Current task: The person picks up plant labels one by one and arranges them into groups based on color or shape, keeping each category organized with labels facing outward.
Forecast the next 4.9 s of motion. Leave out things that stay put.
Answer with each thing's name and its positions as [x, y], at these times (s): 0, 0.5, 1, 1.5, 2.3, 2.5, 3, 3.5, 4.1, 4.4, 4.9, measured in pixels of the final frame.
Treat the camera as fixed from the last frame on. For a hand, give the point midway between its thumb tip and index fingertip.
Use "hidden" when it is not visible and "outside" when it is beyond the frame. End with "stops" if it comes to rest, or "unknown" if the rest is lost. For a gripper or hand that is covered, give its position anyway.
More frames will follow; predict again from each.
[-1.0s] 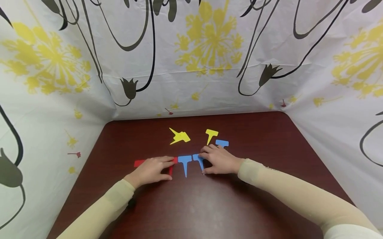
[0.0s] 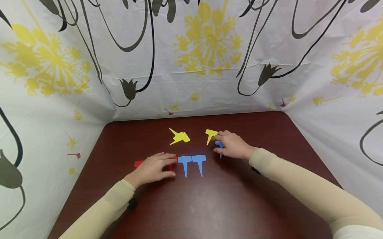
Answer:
blue T-shaped plant label: [220, 145] [222, 145] [222, 145] [222, 145] [222, 143] [222, 143] [223, 144] [221, 149] [215, 155] [214, 157] [213, 158]
left hand: [179, 168] [191, 168] stops
right hand: [217, 146] [229, 144] [229, 144] [230, 144] [229, 148] [228, 148] [231, 149] [228, 155] [222, 162] [221, 164] [220, 165]

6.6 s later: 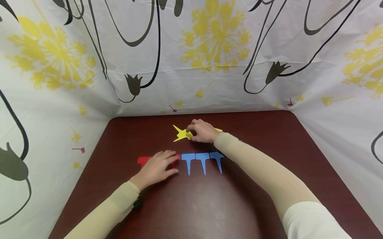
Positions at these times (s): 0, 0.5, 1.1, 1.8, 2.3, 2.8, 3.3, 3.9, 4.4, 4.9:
yellow T-shaped plant label: [181, 136] [181, 137] [182, 137] [197, 140] [215, 148] [233, 159] [237, 156] [239, 156] stops
left hand: [182, 165] [181, 166] [181, 167] [185, 166] [189, 165] [194, 165] [196, 165] [197, 165] stops
right hand: [191, 136] [186, 138] [188, 137] [204, 140] [219, 147] [235, 155] stops

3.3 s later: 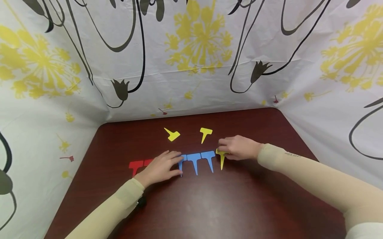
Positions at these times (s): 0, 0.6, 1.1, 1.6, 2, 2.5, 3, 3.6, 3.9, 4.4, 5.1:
right hand: [226, 154] [229, 153] [229, 152] [228, 153] [227, 153] [215, 141] [190, 135] [175, 134] [174, 135] [174, 136] [176, 133]

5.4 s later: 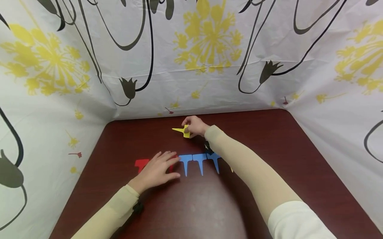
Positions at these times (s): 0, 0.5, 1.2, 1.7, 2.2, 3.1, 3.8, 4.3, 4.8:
yellow T-shaped plant label: [186, 131] [196, 125] [222, 124] [237, 134] [240, 147] [240, 154] stops
left hand: [183, 167] [187, 166] [192, 163] stops
right hand: [187, 129] [199, 123] [225, 122] [240, 131] [244, 143] [246, 152] [248, 153] [248, 152] [236, 137]

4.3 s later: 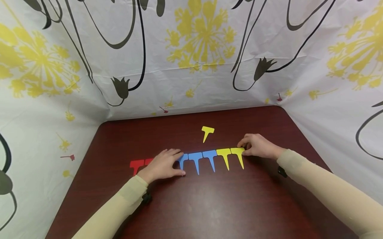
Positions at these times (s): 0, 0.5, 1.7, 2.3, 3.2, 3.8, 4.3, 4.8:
yellow T-shaped plant label: [207, 131] [207, 131] [207, 132] [208, 132] [217, 126] [234, 134] [246, 144] [254, 148]
right hand: [243, 150] [231, 135] [216, 133] [217, 132] [223, 121] [241, 129] [253, 139] [260, 144]

